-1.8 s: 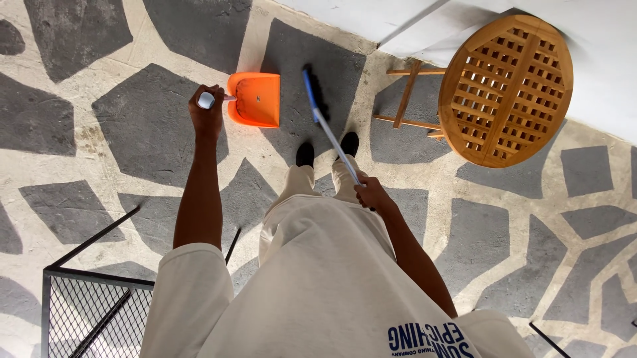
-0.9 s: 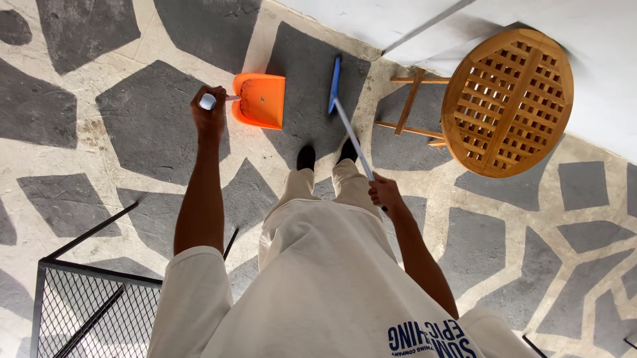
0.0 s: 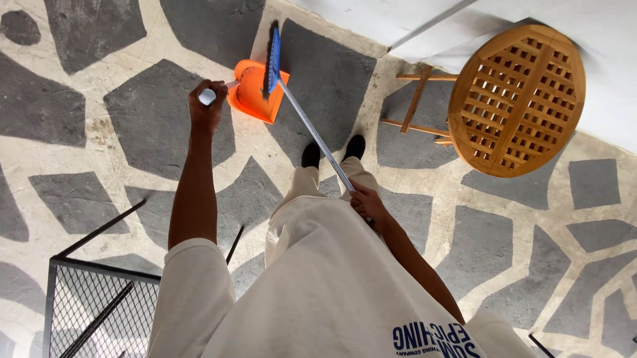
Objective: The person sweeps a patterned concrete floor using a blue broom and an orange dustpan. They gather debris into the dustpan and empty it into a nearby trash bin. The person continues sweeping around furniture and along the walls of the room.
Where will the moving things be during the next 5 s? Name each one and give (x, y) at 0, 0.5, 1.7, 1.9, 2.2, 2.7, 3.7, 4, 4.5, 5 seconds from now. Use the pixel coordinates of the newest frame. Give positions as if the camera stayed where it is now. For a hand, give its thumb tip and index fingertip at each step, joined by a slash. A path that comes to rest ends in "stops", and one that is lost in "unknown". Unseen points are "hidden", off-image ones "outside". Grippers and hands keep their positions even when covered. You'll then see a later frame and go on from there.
orange long-handled dustpan: (254, 92) (255, 90) (240, 180) (241, 178) (239, 177) (234, 152) (319, 116) (308, 107) (305, 110) (293, 105)
blue broom with black bristles: (280, 82) (280, 98) (264, 86) (261, 143) (234, 188) (313, 73) (392, 61) (371, 77) (291, 113) (395, 95)
left hand: (226, 85)/(224, 91) (239, 82)/(236, 89) (199, 236)/(210, 240) (191, 235)/(202, 238) (183, 229)/(193, 233) (186, 203)/(196, 210) (263, 135)/(266, 144) (255, 130)/(258, 140) (250, 101)/(252, 113) (241, 115)/(243, 125)
right hand: (350, 190)/(350, 178) (343, 178)/(340, 169) (316, 139)/(322, 144) (319, 174)/(329, 185) (333, 190)/(329, 190) (388, 165)/(387, 150) (419, 150)/(418, 143) (393, 153)/(391, 157) (376, 187)/(371, 182) (404, 182)/(406, 174)

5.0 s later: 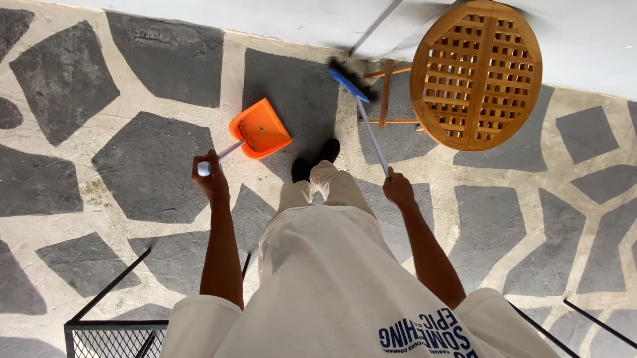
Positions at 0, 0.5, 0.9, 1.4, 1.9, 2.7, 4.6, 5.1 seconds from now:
orange long-handled dustpan: (259, 130) (262, 136) (263, 129) (275, 123) (276, 125) (251, 117) hidden hidden
blue broom with black bristles: (357, 97) (275, 138) (319, 105) (350, 102) (298, 105) (273, 129) outside (33, 34)
left hand: (211, 150)/(215, 160) (245, 113)/(243, 123) (224, 127)/(226, 140) (260, 108)/(257, 119) (251, 101)/(251, 112) (227, 105)/(227, 116) unknown
right hand: (386, 178)/(387, 169) (344, 198)/(341, 196) (379, 191)/(378, 184) (385, 163)/(386, 155) (380, 199)/(373, 191) (349, 188)/(345, 184) (26, 47)/(21, 41) (149, 78)/(149, 75)

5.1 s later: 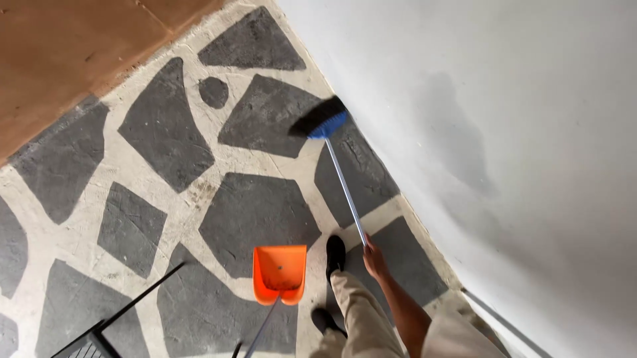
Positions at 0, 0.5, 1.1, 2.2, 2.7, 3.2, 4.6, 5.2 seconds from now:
orange long-handled dustpan: hidden (279, 260) (297, 283) (347, 301) (340, 307) (356, 283) (319, 263) (293, 247)
blue broom with black bristles: (327, 139) (368, 232) (395, 225) (409, 263) (442, 289) (425, 268) (393, 285) (301, 250)
right hand: (367, 244)/(364, 233) outside/(389, 339) (411, 331)/(410, 313) outside/(401, 356) outside outside/(436, 347) outside outside/(344, 340)

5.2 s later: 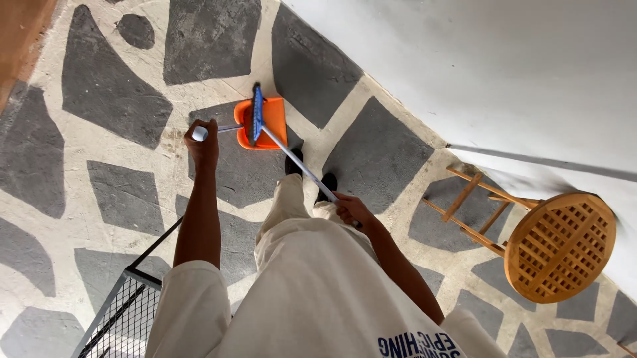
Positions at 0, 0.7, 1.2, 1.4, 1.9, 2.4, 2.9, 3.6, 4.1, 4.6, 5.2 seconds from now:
orange long-handled dustpan: (254, 124) (239, 118) (234, 116) (245, 110) (308, 91) (311, 99) (278, 77) (214, 85) (280, 89) (332, 94) (324, 97)
blue broom with black bristles: (264, 127) (316, 106) (257, 100) (319, 107) (459, 180) (397, 115) (351, 83) (300, 48) (360, 122) (409, 97) (342, 85)
left hand: (212, 123)/(214, 131) (190, 117)/(191, 126) (198, 105)/(200, 115) (207, 106)/(209, 117) (256, 89)/(258, 99) (261, 91)/(263, 101) (203, 102)/(210, 110) (138, 108)/(142, 115) (216, 98)/(220, 107) (286, 106)/(287, 111) (299, 88)/(299, 96)
right hand: (336, 201)/(331, 192) (348, 177)/(345, 175) (345, 204)/(343, 189) (381, 220)/(382, 208) (442, 224)/(439, 230) (391, 185)/(390, 189) (373, 156)/(374, 157) (345, 121)/(350, 127) (383, 209)/(382, 212) (421, 181)/(420, 174) (409, 166)/(400, 164)

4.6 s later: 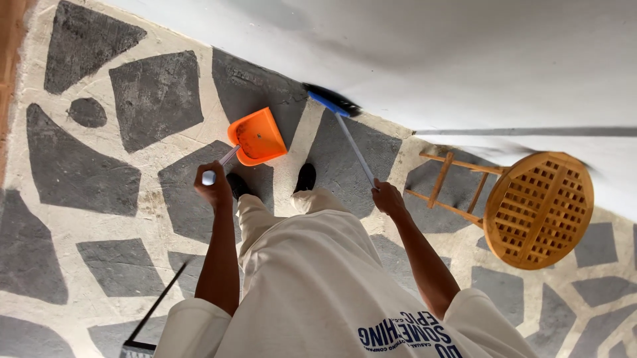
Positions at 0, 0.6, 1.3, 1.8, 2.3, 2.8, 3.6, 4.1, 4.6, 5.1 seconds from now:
orange long-handled dustpan: (256, 138) (250, 143) (223, 148) (161, 162) (124, 172) (69, 185) (66, 183) (65, 190) (67, 195) (91, 217)
blue broom with black bristles: (337, 114) (267, 125) (250, 133) (242, 98) (175, 158) (82, 108) (18, 22) (78, 134) (42, 160) outside
left hand: (214, 162)/(217, 168) (223, 143)/(224, 150) (193, 151)/(196, 159) (108, 191)/(116, 198) (82, 180)/(90, 190) (55, 251)/(73, 251) (59, 231)/(74, 229) (65, 231)/(77, 228) (74, 238)/(84, 234) (123, 273)/(128, 266)
right hand: (371, 190)/(371, 183) (351, 182)/(346, 181) (332, 191)/(331, 183) (315, 160)/(316, 151) (246, 196)/(249, 192) (198, 160)/(198, 147) (99, 21)/(105, 15) (140, 93)/(148, 96) (84, 62)/(102, 70) (40, 42)/(47, 39)

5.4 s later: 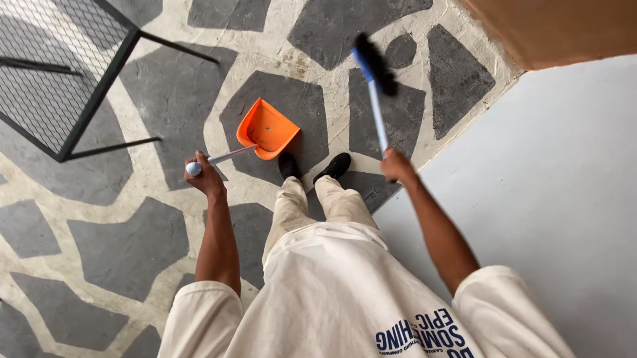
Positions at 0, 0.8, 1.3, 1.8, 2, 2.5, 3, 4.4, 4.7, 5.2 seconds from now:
orange long-handled dustpan: (267, 130) (210, 146) (165, 170) (147, 180) (142, 184) (130, 199) (154, 155) (383, 30) (377, 38) (369, 34)
blue broom with black bristles: (372, 83) (254, 97) (212, 51) (175, 158) (169, 189) (146, 137) (296, 101) (472, 55) (401, 59) (453, 7)
left hand: (199, 151)/(204, 160) (152, 210)/(161, 214) (129, 226)/(139, 227) (125, 206)/(136, 209) (122, 215)/(135, 219) (126, 255)/(138, 254) (140, 190)/(149, 195) (325, 37)/(326, 47) (309, 50)/(313, 44) (305, 51)/(310, 47)
right hand: (382, 163)/(384, 159) (344, 178)/(344, 167) (267, 101)/(271, 96) (246, 180)/(253, 176) (246, 191)/(248, 183) (244, 168)/(249, 159) (364, 163)/(364, 158) (452, 143)/(453, 137) (419, 144)/(415, 135) (484, 119)/(481, 110)

